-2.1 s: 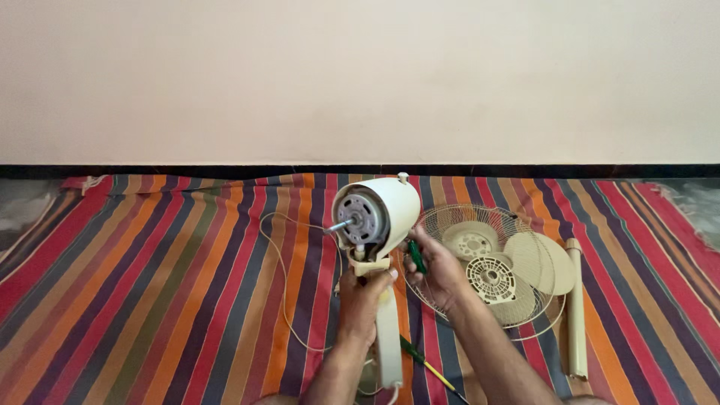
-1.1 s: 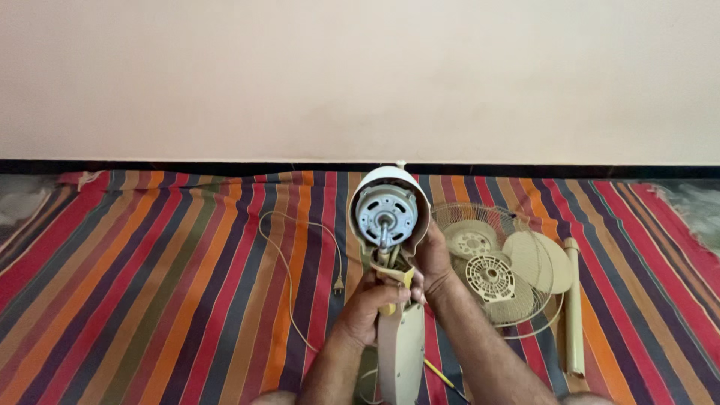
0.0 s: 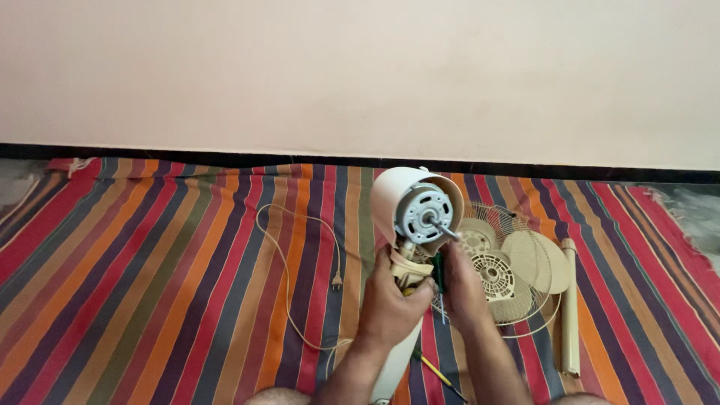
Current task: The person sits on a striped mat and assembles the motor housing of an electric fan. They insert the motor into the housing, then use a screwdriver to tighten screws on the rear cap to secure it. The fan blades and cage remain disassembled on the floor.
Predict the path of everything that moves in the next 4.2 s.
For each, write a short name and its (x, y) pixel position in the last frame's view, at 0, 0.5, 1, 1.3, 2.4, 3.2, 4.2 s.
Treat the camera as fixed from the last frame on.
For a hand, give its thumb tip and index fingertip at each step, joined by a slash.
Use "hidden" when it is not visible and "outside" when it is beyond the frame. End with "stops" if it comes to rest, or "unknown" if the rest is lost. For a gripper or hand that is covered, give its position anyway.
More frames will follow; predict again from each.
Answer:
cream fan motor housing and body: (415, 207) (426, 202) (428, 198) (421, 200) (382, 226) (379, 229) (377, 233)
small green-handled screwdriver: (439, 273) (422, 309) (403, 351) (403, 351) hidden hidden hidden
left hand: (431, 279)/(411, 244) (457, 294)/(423, 233) (413, 238)/(409, 236) (397, 234)/(373, 206) (336, 226)/(376, 216) (338, 236)/(373, 223) (367, 266)/(346, 204)
right hand: (457, 235)/(426, 225) (420, 257)/(435, 233) (469, 234)/(446, 240) (466, 236)/(439, 231) (383, 278)/(399, 236) (376, 276)/(398, 232) (367, 287)/(402, 251)

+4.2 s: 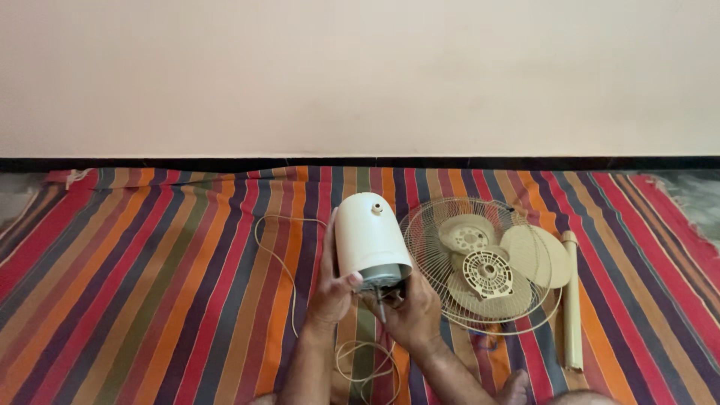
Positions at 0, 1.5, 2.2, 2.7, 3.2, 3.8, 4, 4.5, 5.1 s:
cream fan motor housing and body: (371, 239) (383, 245) (389, 239) (393, 234) (385, 238) (377, 235) stops
small green-handled screwdriver: hidden (425, 248) (431, 244) (433, 242) (426, 246) (420, 293) (417, 300) (409, 324) (409, 324)
left hand: (359, 276)/(339, 209) (387, 284)/(383, 252) (389, 272)/(378, 244) (397, 273)/(349, 248) (391, 276)/(354, 239) (377, 277)/(339, 240) (375, 278)/(337, 243) (386, 283)/(351, 253) (389, 295)/(392, 297)
right hand: (363, 293)/(398, 255) (404, 283)/(410, 203) (405, 268)/(418, 203) (405, 261)/(425, 204) (402, 265)/(415, 204) (422, 270)/(411, 265) (403, 292)/(399, 284) (406, 215)/(379, 220) (410, 216)/(381, 226)

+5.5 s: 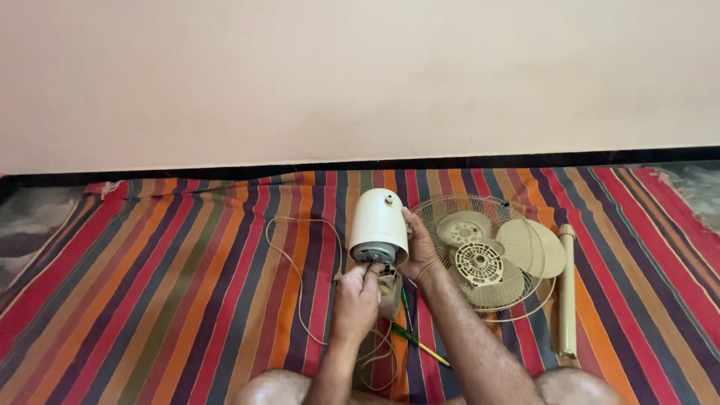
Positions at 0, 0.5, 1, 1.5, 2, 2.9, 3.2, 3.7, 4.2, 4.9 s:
cream fan motor housing and body: (378, 226) (380, 225) (380, 225) (377, 225) (379, 226) (374, 236) (372, 234) (383, 229) (373, 228) (357, 226)
left hand: (378, 264)/(383, 278) (378, 265)/(382, 270) (374, 269)/(371, 263) (375, 271)/(370, 264) (376, 269)/(370, 263) (334, 235)/(349, 225) (342, 228)/(349, 205) (346, 202)/(363, 186) (340, 218)/(334, 202) (322, 212)/(345, 202)
right hand: (405, 206)/(380, 213) (409, 209)/(382, 210) (409, 211)/(383, 212) (407, 209)/(383, 215) (408, 211)/(386, 213) (388, 264)/(410, 221) (379, 272)/(416, 228) (388, 266)/(427, 235) (376, 268)/(414, 233) (418, 290)/(416, 285)

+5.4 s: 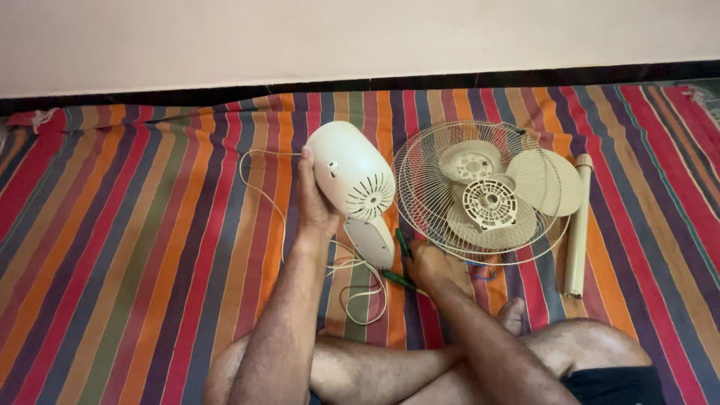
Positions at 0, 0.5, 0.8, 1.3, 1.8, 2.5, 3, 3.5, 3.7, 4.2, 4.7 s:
cream fan motor housing and body: (350, 171) (338, 164) (331, 159) (327, 161) (318, 161) (314, 162) (344, 171) (360, 165) (365, 166) (367, 166) (380, 174)
small green-handled screwdriver: (403, 243) (402, 245) (428, 208) (452, 189) (464, 217) (455, 227) (478, 199) (465, 206) (454, 191) (406, 127) (403, 132)
left hand: (302, 149)/(332, 137) (288, 146)/(321, 135) (279, 143)/(313, 132) (276, 145)/(314, 131) (268, 150)/(302, 134) (267, 152)/(302, 138) (294, 152)/(328, 137) (314, 141)/(335, 134) (315, 138)/(345, 135) (331, 135)/(327, 140) (363, 138)/(373, 121)
right hand: (404, 258)/(411, 251) (406, 259)/(413, 257) (420, 230)/(422, 226) (423, 226)/(447, 166) (414, 230)/(412, 217) (411, 227)/(407, 221) (455, 204)/(448, 193) (472, 210)/(466, 204) (463, 203)/(449, 187) (392, 137)/(390, 119) (393, 139)/(395, 124)

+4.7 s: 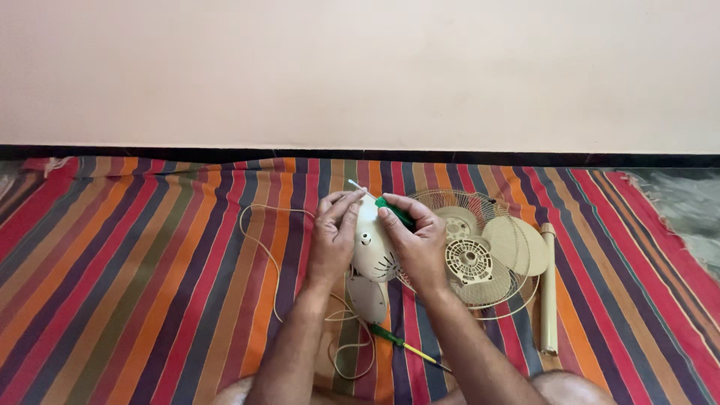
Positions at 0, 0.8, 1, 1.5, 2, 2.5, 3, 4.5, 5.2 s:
small green-handled screwdriver: (394, 213) (393, 232) (409, 233) (411, 229) (409, 228) (412, 209) (416, 197) (405, 210) (398, 214)
left hand: (356, 207)/(364, 192) (338, 196)/(354, 197) (336, 196)/(350, 202) (366, 205)/(373, 206) (363, 207)/(370, 203) (360, 207)/(373, 196) (363, 212)/(378, 210) (364, 213)/(372, 205) (368, 212)/(373, 205)
right hand: (382, 211)/(384, 197) (383, 231)/(385, 216) (398, 231)/(402, 219) (398, 228)/(401, 219) (400, 227)/(399, 217) (412, 201)/(420, 181) (418, 188)/(426, 167) (401, 208)/(405, 198) (394, 211)/(395, 206)

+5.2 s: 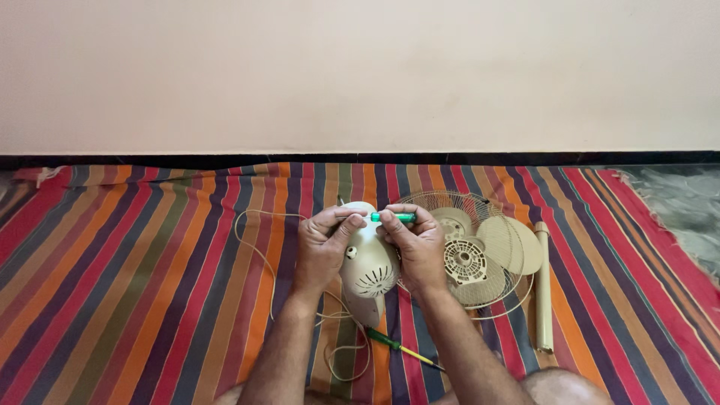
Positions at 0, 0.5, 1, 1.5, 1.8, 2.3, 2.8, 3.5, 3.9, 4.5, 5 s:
cream fan motor housing and body: (368, 253) (373, 252) (365, 233) (359, 229) (356, 229) (351, 229) stops
small green-handled screwdriver: (391, 217) (412, 222) (432, 285) (410, 284) (401, 281) (390, 275) (382, 274) (379, 271) (376, 264) (378, 267) hidden
left hand: (361, 216)/(366, 209) (366, 221)/(366, 211) (359, 224)/(351, 197) (340, 214)/(340, 195) (335, 214)/(336, 195) (333, 216)/(334, 195) (338, 217)/(337, 194) stops
right hand: (387, 215)/(389, 209) (413, 215)/(410, 215) (425, 288)/(428, 275) (402, 285)/(409, 272) (391, 283)/(400, 269) (380, 276)/(388, 264) (374, 280)/(380, 265) (370, 281)/(380, 256) (375, 278)/(376, 255) (384, 287)/(381, 251) (384, 277)/(381, 249)

